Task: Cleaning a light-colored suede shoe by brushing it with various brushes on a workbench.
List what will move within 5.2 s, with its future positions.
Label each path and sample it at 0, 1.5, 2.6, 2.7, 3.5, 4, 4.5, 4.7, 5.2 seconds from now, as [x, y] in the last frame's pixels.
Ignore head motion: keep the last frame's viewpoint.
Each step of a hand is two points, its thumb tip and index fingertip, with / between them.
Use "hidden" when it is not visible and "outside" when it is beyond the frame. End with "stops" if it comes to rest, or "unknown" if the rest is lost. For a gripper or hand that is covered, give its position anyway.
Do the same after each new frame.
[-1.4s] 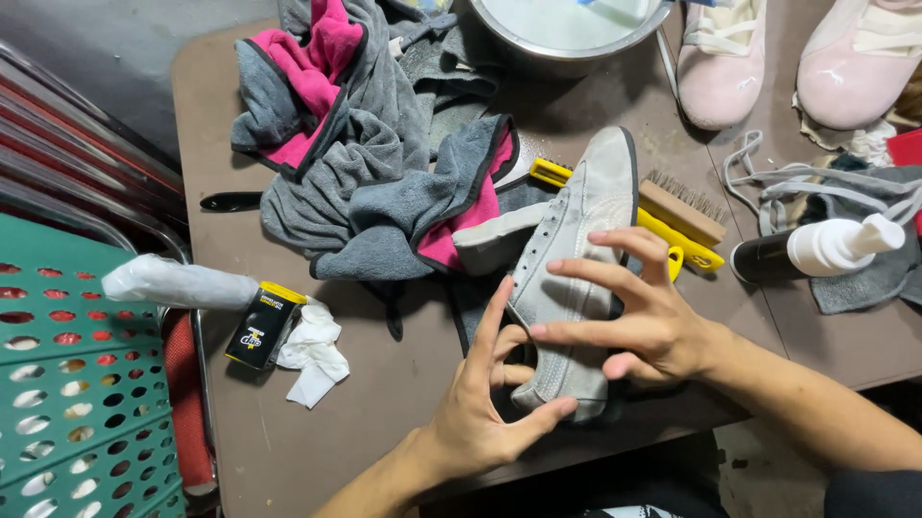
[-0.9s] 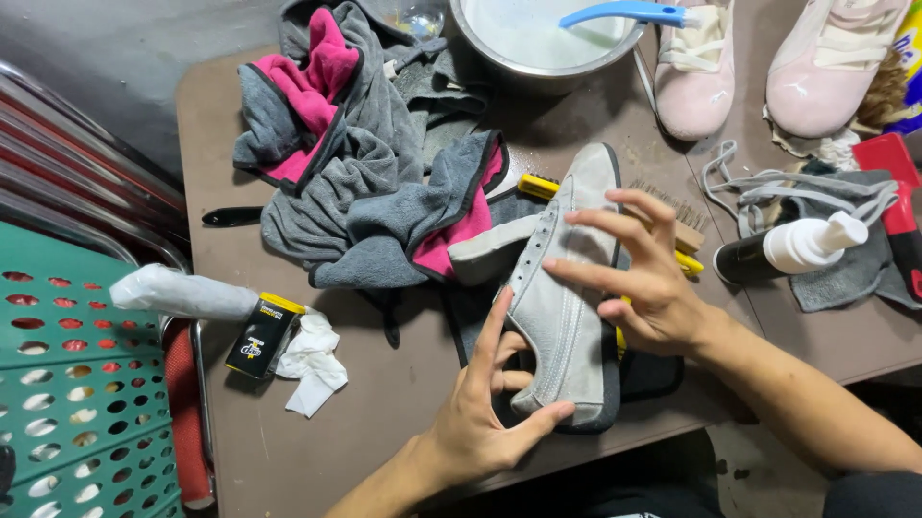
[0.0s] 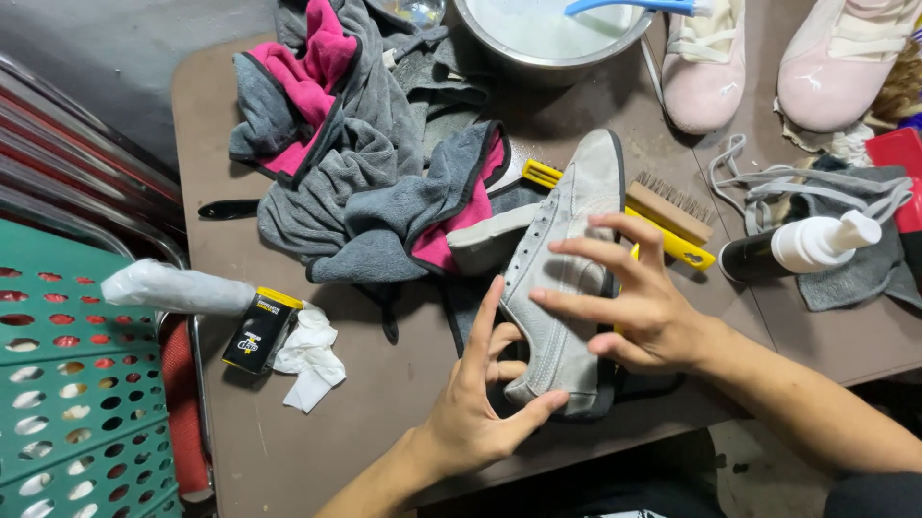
light grey suede sneaker: [568, 270] [555, 272] [461, 238] [435, 230] [630, 271] [645, 262] [367, 140] [338, 136] [303, 144]
grey and pink microfiber cloth: [421, 213] [421, 213] [421, 213] [421, 213] [421, 213] [421, 213] [421, 213] [421, 213] [457, 215]
left hand: [561, 396]/[494, 279] [532, 361]/[466, 275] [439, 338]/[356, 276] [419, 337]/[327, 279] [682, 420]/[698, 362] [694, 404]/[715, 354] [400, 306]/[456, 304] [380, 293]/[425, 296] [353, 287]/[388, 290]
right hand: [600, 352]/[539, 297] [605, 330]/[561, 285] [558, 315]/[533, 262] [557, 313]/[534, 259] [655, 186]/[533, 198] [662, 163]/[537, 194] [540, 308]/[505, 274] [514, 322]/[489, 270] [452, 148]/[440, 133]

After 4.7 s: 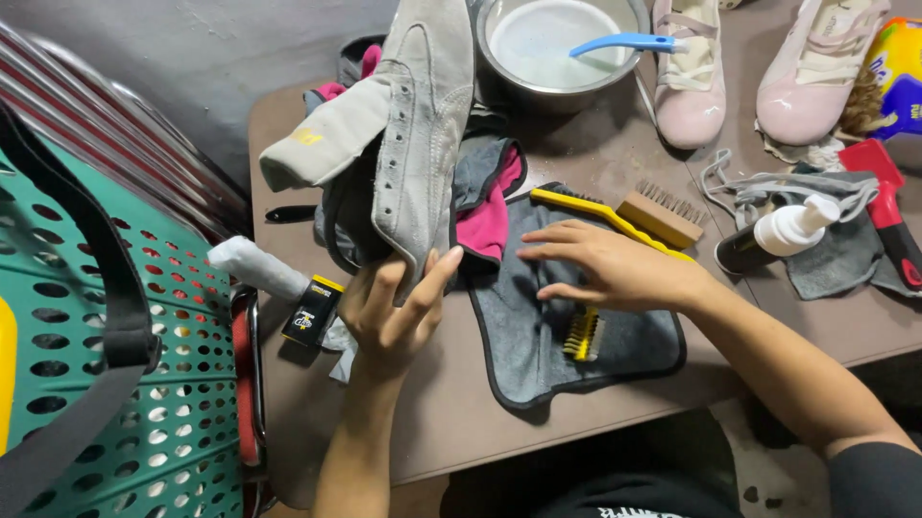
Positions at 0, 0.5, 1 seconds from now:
light grey suede sneaker: [408, 132] [383, 138] [382, 139]
grey and pink microfiber cloth: [486, 201] [492, 210] [554, 226]
left hand: [430, 256]/[467, 254] [408, 252]/[438, 249] [411, 242]/[431, 249]
right hand: [536, 296]/[514, 255] [485, 156]/[475, 144] [567, 252]/[544, 231]

